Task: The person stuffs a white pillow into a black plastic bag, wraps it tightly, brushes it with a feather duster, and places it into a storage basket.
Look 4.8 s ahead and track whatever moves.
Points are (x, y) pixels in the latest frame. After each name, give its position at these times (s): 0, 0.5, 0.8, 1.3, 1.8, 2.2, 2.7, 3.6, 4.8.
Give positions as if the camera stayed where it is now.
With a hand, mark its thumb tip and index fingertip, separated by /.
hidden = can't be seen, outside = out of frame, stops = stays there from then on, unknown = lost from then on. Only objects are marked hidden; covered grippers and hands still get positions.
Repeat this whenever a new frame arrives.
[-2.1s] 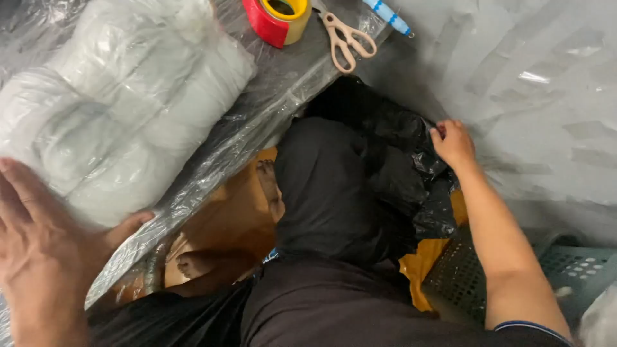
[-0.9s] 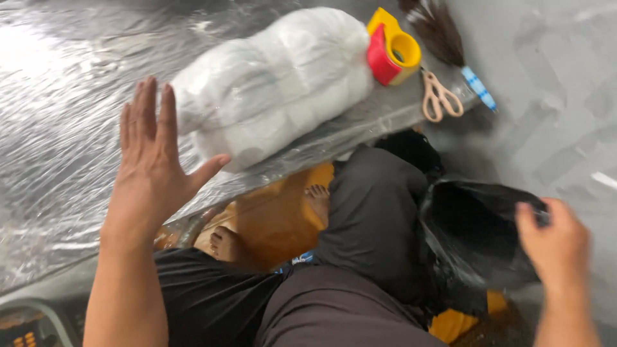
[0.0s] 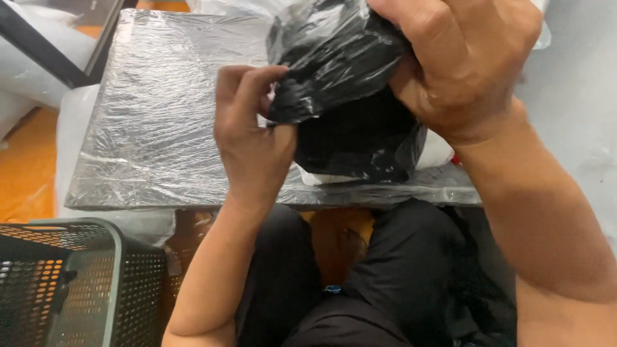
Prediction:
white pillow wrapped in clear plastic: (386, 164) (378, 120) (375, 121) (381, 112) (373, 176) (354, 196) (357, 163) (360, 182) (351, 147)
black plastic bag: (347, 92) (277, 37) (226, 37) (236, 52) (287, 63) (278, 68) (257, 51) (271, 54) (269, 17)
left hand: (292, 92)/(286, 72) (219, 65)/(215, 44) (214, 74)/(213, 57) (217, 78)/(210, 68) (266, 76)/(249, 75) (275, 83)/(256, 71) (280, 96)/(273, 69) (281, 109)/(285, 90) (301, 95)/(320, 78)
right hand: (361, 16)/(374, 3) (388, 156)/(391, 81) (373, 168)/(371, 86) (394, 150)/(414, 61) (413, 192)/(391, 120) (393, 190)/(365, 144) (383, 147)/(380, 119) (380, 170)/(371, 123) (351, 139)/(391, 93)

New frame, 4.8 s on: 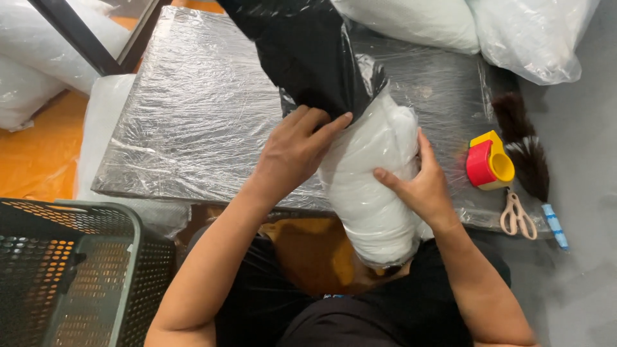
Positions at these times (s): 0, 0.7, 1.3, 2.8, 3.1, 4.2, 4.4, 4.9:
white pillow wrapped in clear plastic: (371, 178) (376, 140) (368, 156) (366, 176) (362, 176) (361, 175) (360, 171) (366, 175)
black plastic bag: (308, 53) (344, 48) (322, 52) (428, 55) (438, 56) (375, 58) (374, 55) (411, 60)
left hand: (330, 128)/(351, 114) (364, 135)/(305, 81) (346, 150)/(308, 97) (352, 160)/(312, 78) (349, 152)/(313, 80) (332, 148)/(303, 119) (334, 143)/(308, 132) (355, 149)/(332, 130)
right hand: (373, 171)/(417, 129) (336, 159)/(422, 142) (425, 108)/(455, 49) (438, 150)/(446, 131) (480, 107)/(473, 94) (411, 158)/(424, 145) (405, 157)/(416, 149) (411, 161)/(416, 156)

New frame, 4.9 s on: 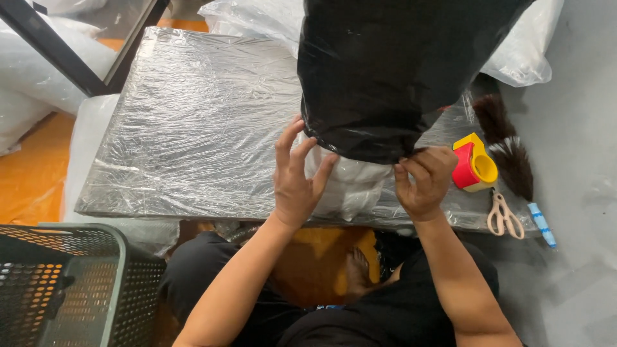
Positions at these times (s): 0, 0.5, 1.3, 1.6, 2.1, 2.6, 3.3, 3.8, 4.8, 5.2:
white pillow wrapped in clear plastic: (352, 178) (350, 182) (346, 184) (352, 179) (349, 174) (349, 179) (343, 179) (341, 186) (353, 172) (354, 165)
black plastic bag: (386, 67) (386, 70) (380, 69) (370, 69) (351, 72) (347, 76) (360, 75) (358, 78) (384, 74) (350, 81)
left hand: (340, 153)/(316, 137) (333, 156)/(316, 144) (362, 171)/(300, 130) (357, 164)/(296, 120) (365, 182)/(289, 116) (357, 169)/(285, 122) (347, 164)/(284, 118) (337, 162)/(287, 128) (337, 143)/(307, 110) (341, 164)/(316, 146)
right hand: (395, 162)/(399, 158) (390, 167)/(392, 162) (387, 171)/(385, 171) (436, 139)/(451, 98) (393, 157)/(403, 115) (363, 151)/(395, 121) (375, 162)/(390, 126) (390, 164)/(388, 133) (399, 159)/(388, 148) (383, 162)/(383, 156)

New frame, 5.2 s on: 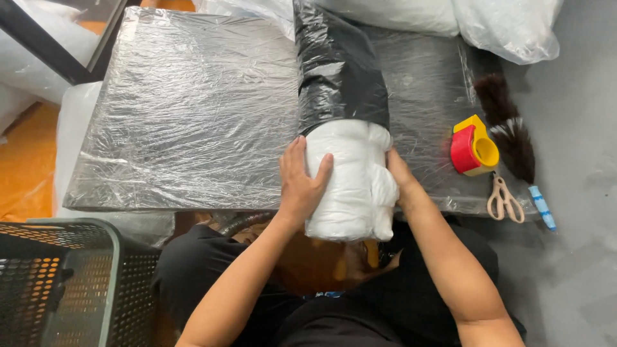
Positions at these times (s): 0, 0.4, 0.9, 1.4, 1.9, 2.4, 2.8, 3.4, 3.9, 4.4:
white pillow wrapped in clear plastic: (347, 159) (348, 160) (349, 161) (345, 160) (347, 159) (348, 159) (347, 160) (344, 165) (344, 170) (331, 168)
black plastic bag: (341, 69) (342, 72) (342, 72) (342, 70) (343, 68) (345, 68) (345, 70) (345, 78) (345, 81) (329, 85)
left hand: (333, 159)/(306, 141) (337, 152)/(312, 135) (325, 144)/(316, 131) (323, 128)/(319, 123) (319, 116)/(317, 117) (324, 114)/(321, 117) (323, 117)/(320, 121) (319, 140)/(317, 139) (320, 145)/(323, 143) (326, 141)/(287, 139)
right hand: (377, 155)/(378, 147) (378, 132)/(382, 127) (376, 126)/(380, 122) (371, 120)/(372, 116) (374, 110)/(374, 113) (375, 125)/(372, 118) (374, 121)/(377, 120) (376, 142)/(371, 141) (368, 149)/(367, 146) (380, 123)/(361, 131)

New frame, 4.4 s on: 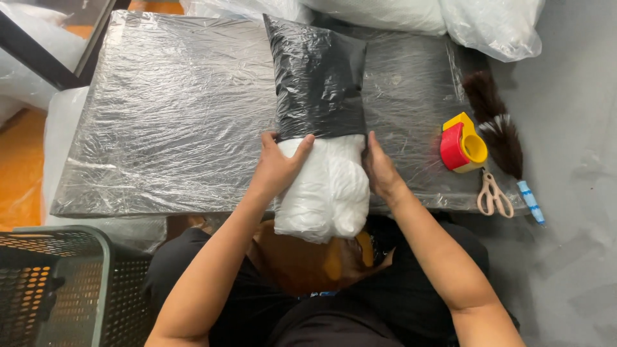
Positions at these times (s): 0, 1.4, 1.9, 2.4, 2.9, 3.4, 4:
white pillow wrapped in clear plastic: (323, 166) (315, 172) (320, 212) (324, 217) (323, 226) (324, 232) (327, 235)
black plastic bag: (318, 81) (307, 67) (341, 84) (350, 84) (343, 105) (343, 119) (349, 139)
left hand: (316, 138)/(278, 137) (288, 140)/(272, 117) (309, 182)/(274, 107) (307, 193)/(265, 117) (312, 209)/(273, 134) (313, 220)/(278, 146) (312, 228)/(283, 156)
right hand: (371, 119)/(352, 128) (351, 136)/(371, 114) (374, 186)/(365, 143) (364, 198)/(360, 155) (350, 207)/(346, 176) (353, 218)/(348, 182) (350, 223)/(345, 192)

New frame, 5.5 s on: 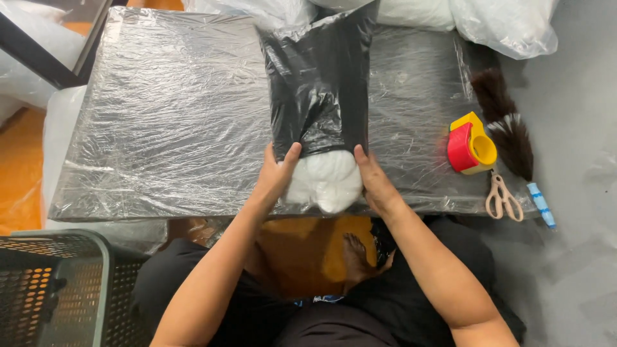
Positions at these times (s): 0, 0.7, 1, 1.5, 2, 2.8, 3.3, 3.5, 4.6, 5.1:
white pillow wrapped in clear plastic: (324, 173) (322, 156) (312, 156) (316, 156) (317, 153) (325, 153) (331, 152) (334, 150) (345, 147) (344, 147)
black plastic bag: (319, 85) (312, 86) (312, 91) (314, 93) (316, 91) (321, 86) (323, 82) (325, 79) (340, 75) (338, 73)
left hand: (303, 142)/(281, 138) (321, 150)/(313, 132) (356, 182)/(336, 145) (358, 170)/(342, 144) (366, 171)/(353, 145) (383, 169)/(380, 152) (386, 163)/(390, 156) (390, 164)/(392, 151) (395, 164)/(401, 147) (401, 165)/(403, 150)
right hand: (359, 146)/(353, 144) (349, 147)/(359, 137) (349, 143)/(351, 136) (365, 138)/(359, 129) (347, 135)/(345, 106) (345, 125)/(339, 120) (330, 143)/(329, 124) (355, 138)/(348, 119) (378, 134)/(369, 101) (347, 115)/(350, 112)

